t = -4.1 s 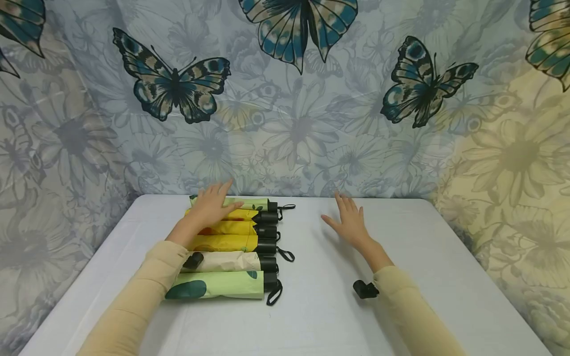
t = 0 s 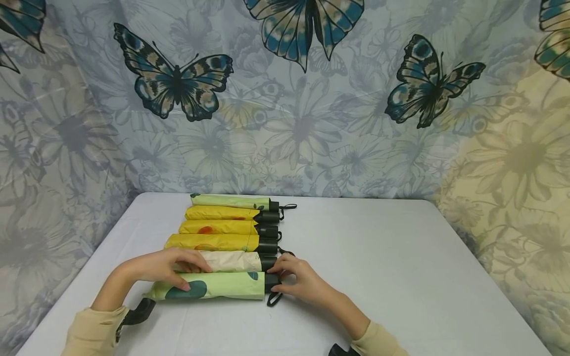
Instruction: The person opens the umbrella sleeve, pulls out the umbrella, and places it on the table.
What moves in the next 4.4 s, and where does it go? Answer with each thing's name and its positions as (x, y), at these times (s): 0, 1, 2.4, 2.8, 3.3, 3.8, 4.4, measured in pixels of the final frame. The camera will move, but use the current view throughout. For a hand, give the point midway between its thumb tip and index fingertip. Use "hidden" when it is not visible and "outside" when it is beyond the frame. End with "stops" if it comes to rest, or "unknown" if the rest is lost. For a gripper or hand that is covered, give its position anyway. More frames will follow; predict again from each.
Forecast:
black and yellow folded umbrella: (224, 285) (225, 285) (253, 282) (266, 281) (280, 281) (291, 278) (313, 275)
right hand: (277, 284) (278, 284) (306, 279) (319, 276) (333, 273) (345, 268) (370, 263)

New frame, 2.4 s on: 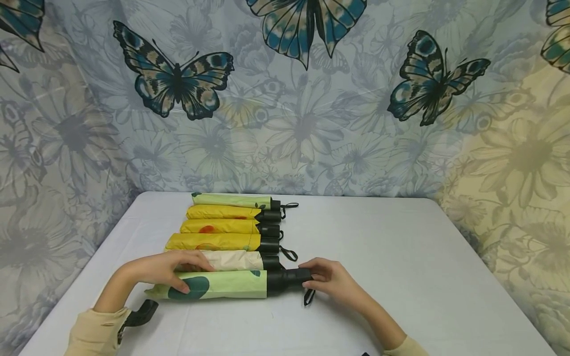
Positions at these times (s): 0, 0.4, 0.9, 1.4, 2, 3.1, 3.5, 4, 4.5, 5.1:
black and yellow folded umbrella: (255, 282) (268, 281) (282, 280) (293, 278) (315, 274) (351, 267) (356, 268) (357, 270) (358, 274) (359, 278)
right hand: (308, 278) (321, 275) (336, 272) (348, 268) (373, 263) (411, 258) (416, 259) (413, 261) (413, 265) (413, 266)

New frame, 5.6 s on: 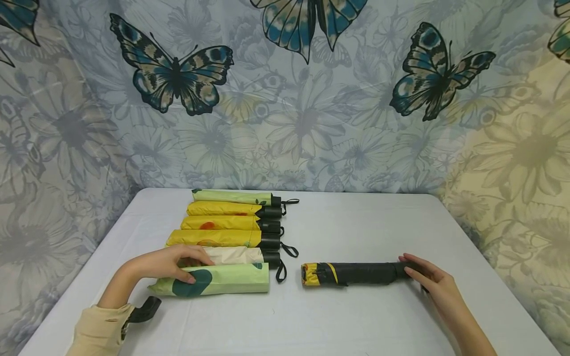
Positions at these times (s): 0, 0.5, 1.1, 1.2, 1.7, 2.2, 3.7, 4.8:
left hand: (212, 276) (213, 272) (207, 250) (207, 251) (207, 256) stops
right hand: (414, 261) (415, 260) (413, 248) (409, 245) (371, 234) (339, 236) (288, 250) (277, 260)

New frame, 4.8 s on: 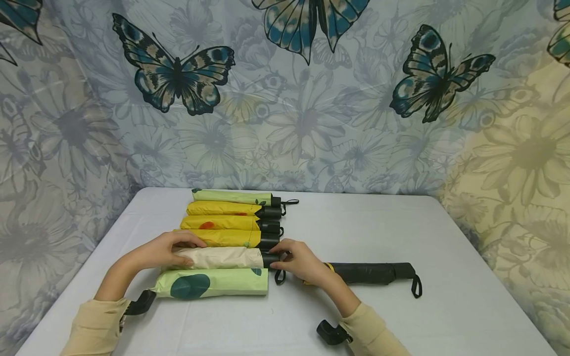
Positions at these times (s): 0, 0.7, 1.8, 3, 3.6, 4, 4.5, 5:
black and green striped folded umbrella: (226, 258) (228, 259) (243, 257) (265, 256) (266, 256) (272, 255) (282, 254) (293, 253)
right hand: (277, 260) (275, 261) (287, 256) (314, 253) (315, 253) (322, 249) (333, 246) (345, 243)

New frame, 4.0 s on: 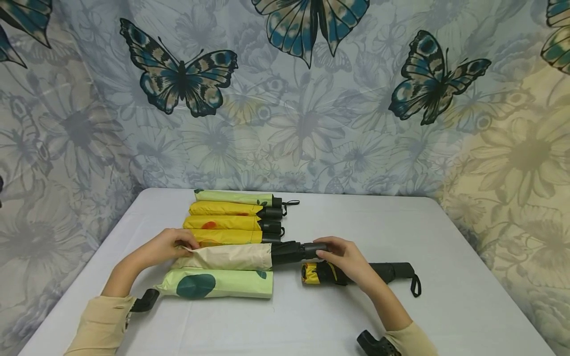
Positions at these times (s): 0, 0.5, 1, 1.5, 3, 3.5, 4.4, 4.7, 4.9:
black and green striped folded umbrella: (273, 254) (283, 253) (294, 252) (312, 250) (356, 250) stops
right hand: (323, 249) (333, 245) (345, 242) (367, 238) (418, 243) (414, 247) (404, 249) stops

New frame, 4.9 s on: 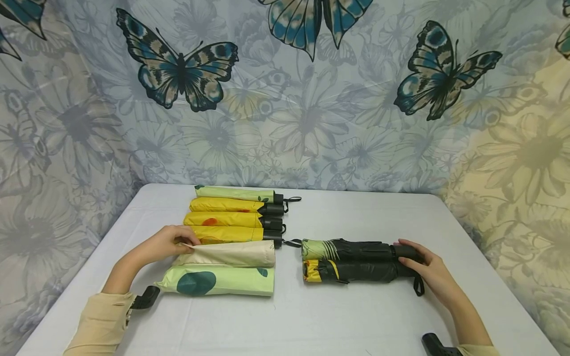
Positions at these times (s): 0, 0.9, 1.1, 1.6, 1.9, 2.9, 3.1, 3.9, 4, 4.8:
left hand: (203, 251) (206, 248) (206, 239) (204, 230) (204, 232) (204, 236) stops
right hand: (409, 249) (408, 250) (409, 248) (409, 233) (395, 224) (340, 214) (329, 214) (297, 220) (294, 221) (281, 229)

